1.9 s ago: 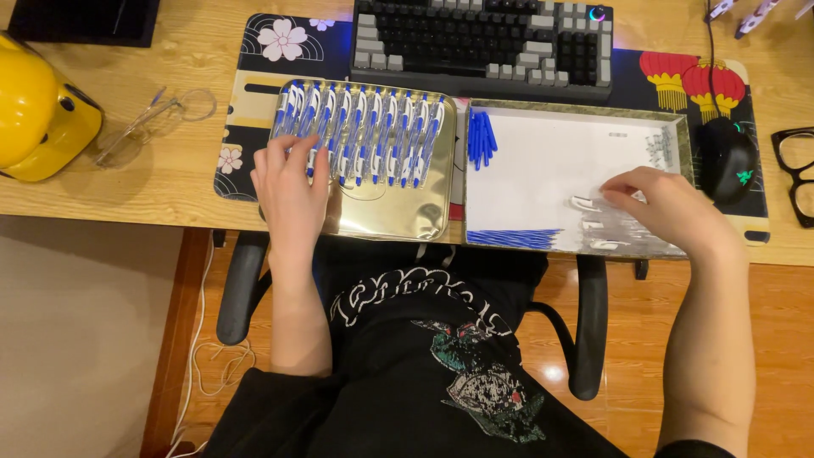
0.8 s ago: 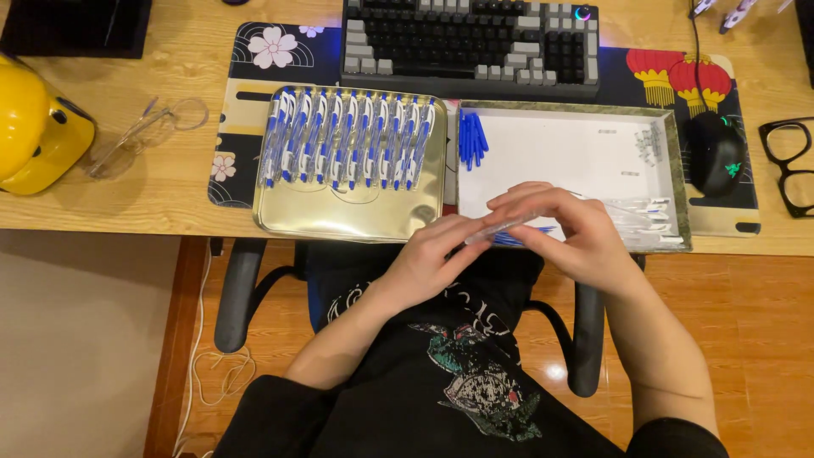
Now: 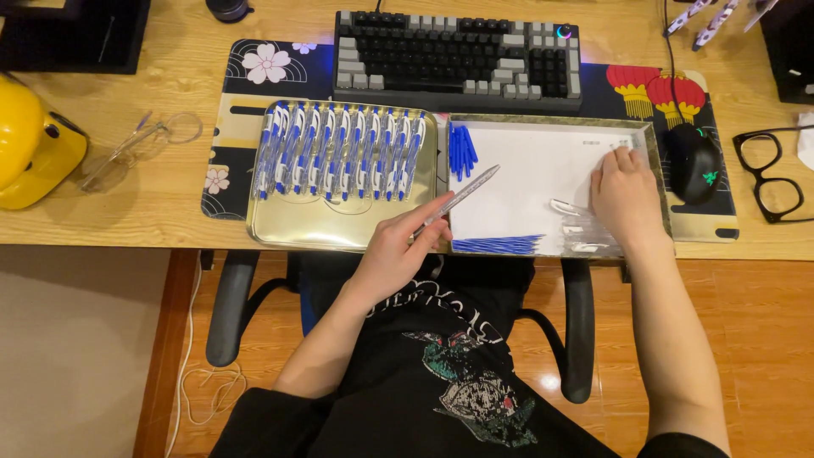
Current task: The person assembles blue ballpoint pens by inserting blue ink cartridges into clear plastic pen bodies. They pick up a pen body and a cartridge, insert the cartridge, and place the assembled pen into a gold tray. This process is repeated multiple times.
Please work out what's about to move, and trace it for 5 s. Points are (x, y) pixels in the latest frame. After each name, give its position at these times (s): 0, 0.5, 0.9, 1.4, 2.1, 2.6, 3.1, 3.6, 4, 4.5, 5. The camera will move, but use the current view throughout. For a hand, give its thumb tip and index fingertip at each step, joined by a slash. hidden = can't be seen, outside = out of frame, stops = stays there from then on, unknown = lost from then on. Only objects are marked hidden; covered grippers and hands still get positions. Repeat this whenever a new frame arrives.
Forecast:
clear pen body with white clip: (455, 201) (460, 196) (460, 199) (419, 217) (455, 246) (439, 239) (435, 232) (436, 237) (426, 231) (425, 226) (426, 224)
small metal spring: hidden hidden hidden (589, 141) (480, 239) hidden hidden hidden hidden hidden hidden
thin blue ink cartridge: hidden hidden hidden hidden hidden (491, 240) (493, 228) (494, 229) (491, 222) (490, 215) (495, 196)
left hand: (441, 225)/(452, 196) (443, 228)/(452, 193) (441, 227)/(450, 193) (421, 220)/(418, 207) (465, 252)/(474, 235) (456, 241)/(463, 224) (450, 236)/(455, 220) (452, 241)/(454, 227) (444, 235)/(445, 225) (441, 228)/(444, 219) (442, 228)/(443, 201)
right hand: (597, 172)/(607, 166) (594, 169)/(597, 169) (615, 158)/(610, 157) (595, 153)/(587, 146) (485, 244)/(483, 237) (506, 244)/(507, 229) (510, 236)/(507, 232) (505, 236)/(500, 230) (550, 183)/(571, 160) (523, 224)/(507, 200) (498, 217)/(492, 210)

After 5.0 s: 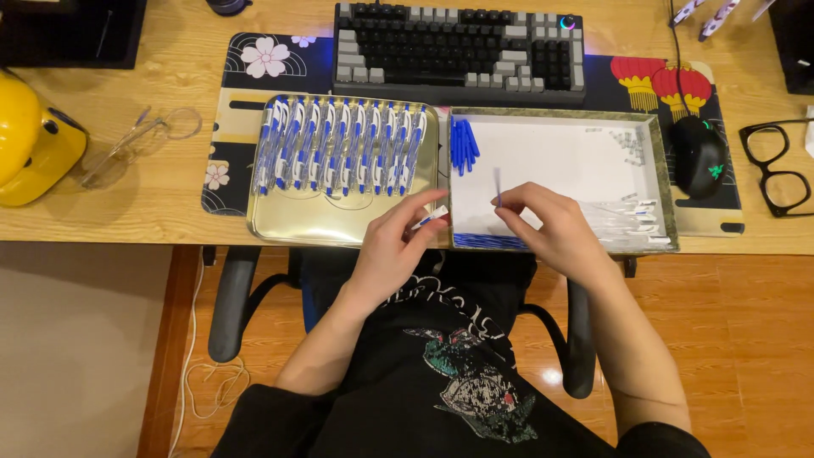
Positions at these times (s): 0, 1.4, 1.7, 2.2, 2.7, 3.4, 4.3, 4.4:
blue pen plunger: hidden hidden hidden hidden hidden (486, 141) (463, 203) (464, 217)
left hand: (443, 223)/(444, 196) (449, 226)/(453, 214) (450, 227)/(453, 217) (447, 225)/(450, 216) (440, 219)/(446, 205) (442, 223)/(448, 211) (450, 227)/(454, 215) (450, 229)/(453, 216)
right hand: (500, 212)/(494, 205) (465, 214)/(462, 207) (466, 213)/(463, 206) (450, 217)/(451, 205) (493, 181)/(470, 145) (499, 170)/(491, 156) (474, 209)/(465, 201) (468, 222)/(459, 215)

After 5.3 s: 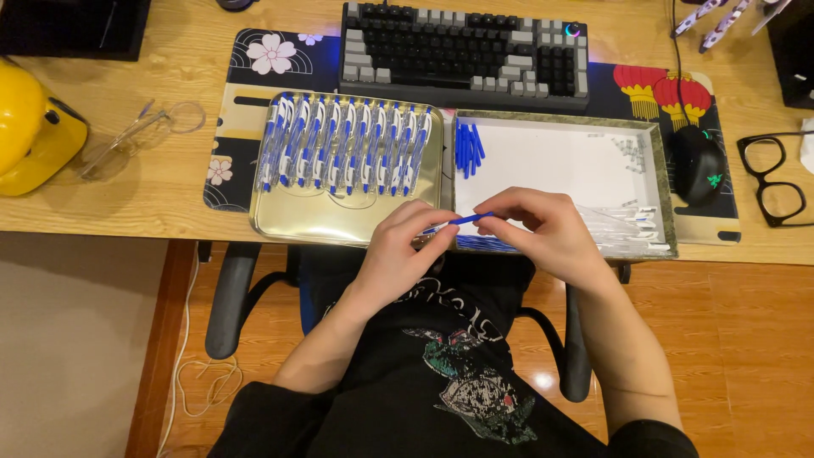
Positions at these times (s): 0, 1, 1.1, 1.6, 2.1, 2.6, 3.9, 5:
clear pen body with white clip: (432, 229) (434, 234) (444, 233) (269, 127) (244, 107) (278, 111) (281, 131) (281, 131)
clear pen body with white clip: hidden (589, 209) (589, 209) (589, 209) (589, 209) (589, 209) (591, 209) (447, 194)
left hand: (455, 229)/(459, 218) (456, 234)/(455, 222) (457, 234)/(458, 217) (276, 136)/(275, 122) (245, 106)/(244, 90) (312, 122)/(310, 98) (360, 118)/(363, 107) (447, 206)/(455, 182)
right hand: (485, 223)/(479, 213) (468, 255)/(449, 215) (474, 260)/(456, 210) (487, 307)/(468, 300) (486, 282)/(478, 275) (482, 283)/(475, 275) (588, 213)/(585, 205) (569, 153)/(578, 124)

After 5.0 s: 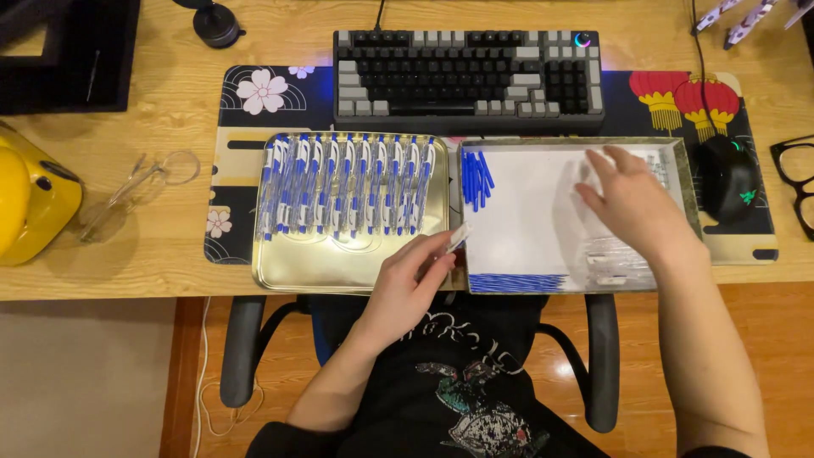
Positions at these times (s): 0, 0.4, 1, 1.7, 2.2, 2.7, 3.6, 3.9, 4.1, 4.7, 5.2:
clear pen body with white clip: (448, 246) (458, 256) (463, 259) (467, 267) (464, 261) (472, 279) (463, 277) (461, 278) (458, 278) (459, 286) (447, 276)
small metal spring: hidden hidden hidden (612, 177) (594, 181) (499, 273) hidden hidden hidden hidden hidden
left hand: (448, 262)/(456, 233) (458, 266)/(469, 243) (463, 272)/(472, 249) (466, 278)/(478, 255) (459, 271)/(475, 251) (478, 285)/(495, 264) (470, 286)/(486, 266) (468, 287)/(484, 267) (466, 288)/(481, 268) (476, 297)/(480, 283) (466, 285)/(466, 277)
right hand: (579, 187)/(588, 153) (608, 183)/(621, 174) (623, 170)/(635, 184) (621, 186)/(612, 181) (605, 196)/(595, 184) (508, 278)/(491, 270) (508, 262)/(499, 251) (511, 289)/(510, 279) (510, 290)/(510, 282) (507, 281)/(498, 280) (507, 293)/(491, 287)

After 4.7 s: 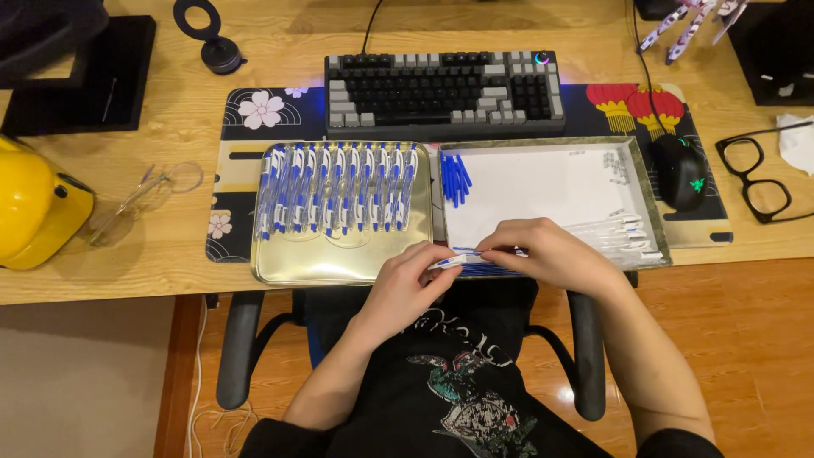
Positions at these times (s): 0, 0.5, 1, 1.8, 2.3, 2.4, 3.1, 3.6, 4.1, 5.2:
clear pen body with white clip: (443, 265) (432, 256) (415, 247) (434, 266) (426, 261) stops
thin blue ink cartridge: (483, 252) (480, 256) (476, 247) (508, 233) (471, 242) (462, 241) hidden hidden hidden hidden
blue pen plunger: hidden hidden hidden hidden hidden hidden (483, 170) (492, 194) (454, 254) (461, 250)
left hand: (457, 271)/(460, 258) (448, 261)/(447, 254) (432, 253)/(430, 249) (454, 268)/(463, 257) (449, 263)/(452, 250) (444, 257)/(446, 246) (440, 259)/(443, 248) (446, 261)/(451, 248) (448, 262)/(450, 251) (446, 259)/(444, 249)
right hand: (484, 256)/(476, 256) (483, 262)/(469, 258) (509, 252)/(502, 247) (481, 249)/(477, 244) (456, 253)/(447, 233) (461, 219)/(455, 203) (485, 199)/(482, 186) (503, 203)/(496, 188) (465, 258)/(450, 254) (477, 253)/(464, 243)

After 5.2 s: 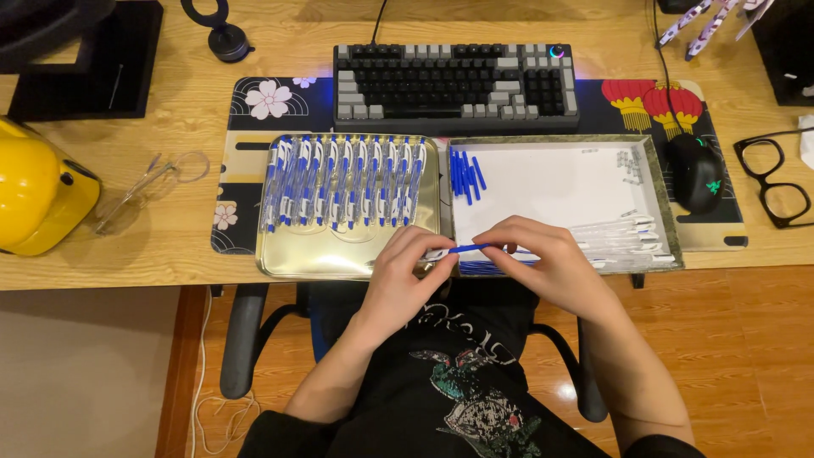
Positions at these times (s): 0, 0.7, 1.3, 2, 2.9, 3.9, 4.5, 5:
clear pen body with white clip: (432, 257) (451, 270) (455, 260) (455, 261) (419, 196) hidden hidden hidden
thin blue ink cartridge: (490, 249) (490, 249) (490, 249) (490, 249) (490, 249) (502, 256) (508, 242) (508, 242)
blue pen plunger: (471, 248) (473, 267) hidden hidden hidden hidden hidden hidden
left hand: (454, 257)/(453, 246) (467, 274)/(468, 261) (464, 270)/(469, 250) (465, 264)/(467, 259) (419, 206)/(427, 189) (462, 222)/(467, 216) (475, 227)/(479, 220) (463, 202)/(468, 193)
right hand: (487, 251)/(474, 241) (475, 273)/(471, 271) (481, 256)/(476, 250) (484, 274)/(478, 222) (509, 257)/(512, 211) (523, 266)/(520, 255) (605, 231)/(602, 220) (612, 231)/(604, 234)

